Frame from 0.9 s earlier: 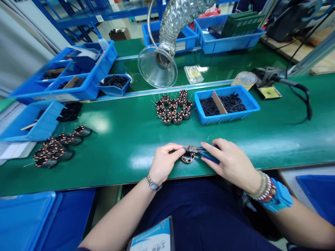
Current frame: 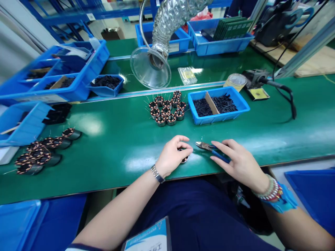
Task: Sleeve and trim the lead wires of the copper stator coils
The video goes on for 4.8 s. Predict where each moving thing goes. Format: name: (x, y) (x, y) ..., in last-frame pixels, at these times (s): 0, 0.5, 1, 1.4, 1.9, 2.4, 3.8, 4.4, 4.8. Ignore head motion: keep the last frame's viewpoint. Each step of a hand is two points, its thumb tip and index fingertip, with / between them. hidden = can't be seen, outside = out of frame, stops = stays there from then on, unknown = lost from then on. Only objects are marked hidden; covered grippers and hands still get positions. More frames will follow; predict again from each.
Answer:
blue-handled cutting pliers: (211, 149) (205, 151) (206, 151) (206, 151) (218, 149) (240, 129) hidden hidden hidden
copper stator coil: (183, 155) (183, 157) (183, 157) (183, 157) (182, 156) (158, 130) (151, 109) stops
bunch of copper stator coils: (43, 153) (43, 153) (43, 153) (43, 153) (43, 153) (43, 153) (58, 148) (95, 142) (93, 142)
left hand: (194, 150)/(190, 142) (193, 148)/(190, 144) (193, 148)/(190, 145) (193, 148)/(190, 145) (180, 163)/(181, 151) (165, 137)/(164, 135) (91, 140)/(84, 133) (40, 150)/(26, 150) (84, 142)/(81, 136)
right hand: (214, 157)/(212, 142) (210, 159)/(207, 144) (211, 159)/(207, 145) (211, 159)/(208, 146) (223, 154)/(219, 141) (240, 135)/(245, 125) (214, 111)/(212, 108) unknown

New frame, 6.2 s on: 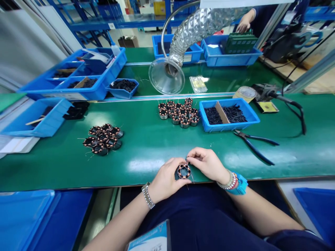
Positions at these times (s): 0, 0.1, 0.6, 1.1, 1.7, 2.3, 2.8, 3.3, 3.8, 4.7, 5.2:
copper stator coil: (183, 172) (183, 172) (183, 171) (184, 171) (184, 171) (183, 171) (184, 171) (184, 171) (183, 182) (181, 176) (181, 173)
left hand: (191, 182)/(188, 164) (191, 182)/(188, 164) (191, 182)/(192, 164) (191, 181)/(192, 165) (192, 181)/(192, 165) (191, 180)/(191, 165) (190, 180)/(190, 163) (191, 182)/(187, 162) (184, 186)/(190, 176) (189, 189)/(186, 168) (181, 174)/(183, 165)
right hand: (189, 159)/(189, 161) (191, 156)/(191, 157) (194, 156)/(194, 157) (195, 156)/(194, 157) (192, 161)/(193, 162) (193, 162)/(191, 162) (193, 164)/(188, 162) (189, 163)/(190, 168) (202, 178)/(193, 174) (197, 176)/(191, 173) (194, 168)/(191, 170)

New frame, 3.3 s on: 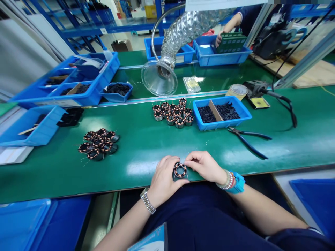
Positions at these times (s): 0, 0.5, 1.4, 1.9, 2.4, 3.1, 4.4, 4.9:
copper stator coil: (180, 171) (178, 182) (176, 176) (177, 173) (177, 167) (179, 164) (183, 166) (184, 165)
left hand: (188, 181)/(183, 162) (178, 185)/(186, 175) (185, 188)/(181, 167) (177, 174)/(179, 165) (185, 174)/(178, 160) (172, 166)/(174, 163) (171, 160)/(170, 164) (169, 169)/(167, 176)
right hand: (185, 162)/(186, 167) (197, 177)/(188, 173) (192, 175)/(186, 172) (189, 167)/(186, 169) (189, 172)/(179, 166) (181, 174)/(176, 155) (181, 174)/(180, 161) (179, 174)/(182, 161)

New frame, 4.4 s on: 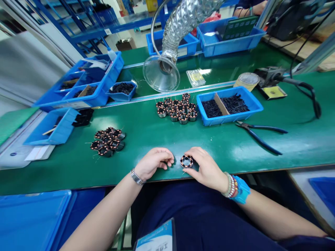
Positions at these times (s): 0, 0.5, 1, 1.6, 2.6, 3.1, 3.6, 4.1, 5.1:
blue-handled cutting pliers: (255, 132) (255, 132) (255, 132) (255, 132) (255, 132) (254, 130) (213, 151) (201, 153) (202, 154)
left hand: (174, 156)/(173, 160) (172, 165)/(171, 171) (174, 161)/(174, 166) (180, 165)/(178, 172) (186, 169)/(184, 163) (182, 156)/(183, 156) (186, 153)/(186, 153) stops
right hand: (185, 170)/(184, 157) (184, 170)/(186, 157) (183, 169)/(186, 158) (184, 166)/(191, 159) (199, 165)/(203, 144) (251, 137)/(261, 125) (218, 158)/(215, 143) (207, 159)/(202, 146) (207, 160)/(202, 148)

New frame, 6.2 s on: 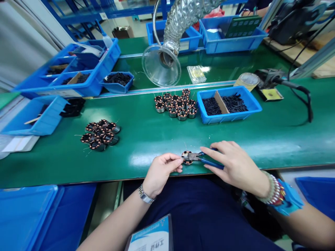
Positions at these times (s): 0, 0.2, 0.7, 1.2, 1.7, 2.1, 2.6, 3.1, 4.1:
blue-handled cutting pliers: (200, 158) (199, 158) (199, 159) (200, 160) (211, 149) (220, 149) (255, 133) hidden hidden
copper stator coil: (187, 158) (187, 157) (187, 157) (187, 157) (188, 157) (187, 157) (161, 113) (164, 112) (164, 112)
left hand: (183, 160)/(182, 161) (184, 160)/(182, 160) (183, 161)/(182, 161) (184, 160)/(182, 160) (181, 165)/(178, 154) (188, 165)/(189, 161) (165, 119)/(164, 112) (119, 140)/(111, 140) (176, 165)/(178, 151)
right hand: (208, 164)/(201, 149) (206, 165)/(200, 150) (206, 166)/(200, 153) (206, 166)/(200, 153) (216, 157)/(212, 144) (224, 153)/(219, 141) (254, 139)/(258, 128) unknown

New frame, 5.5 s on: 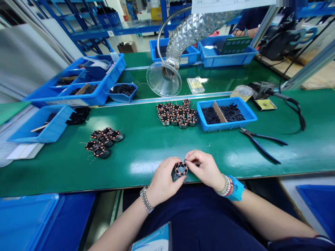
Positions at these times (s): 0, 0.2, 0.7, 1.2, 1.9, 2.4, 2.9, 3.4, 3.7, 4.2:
small black insulating sleeves: (186, 161) (192, 155) (188, 159) (189, 156) (188, 158) (188, 159) (188, 159) (189, 161) (186, 160) hidden
left hand: (184, 176)/(184, 163) (187, 177)/(187, 161) (187, 176)/(190, 159) (187, 176)/(190, 161) (188, 176)/(189, 161) (187, 176)/(189, 162) (187, 175)/(190, 160) (187, 176)/(188, 160) (186, 175)/(184, 158) (186, 175)/(184, 162)
right hand: (188, 161)/(189, 164) (193, 157)/(194, 160) (190, 160)/(190, 163) (191, 154)/(190, 153) (189, 157)/(188, 157) (189, 159)/(187, 160) (190, 158)/(187, 159) (191, 162)/(186, 161) (188, 161)/(184, 162) (188, 164)/(188, 166)

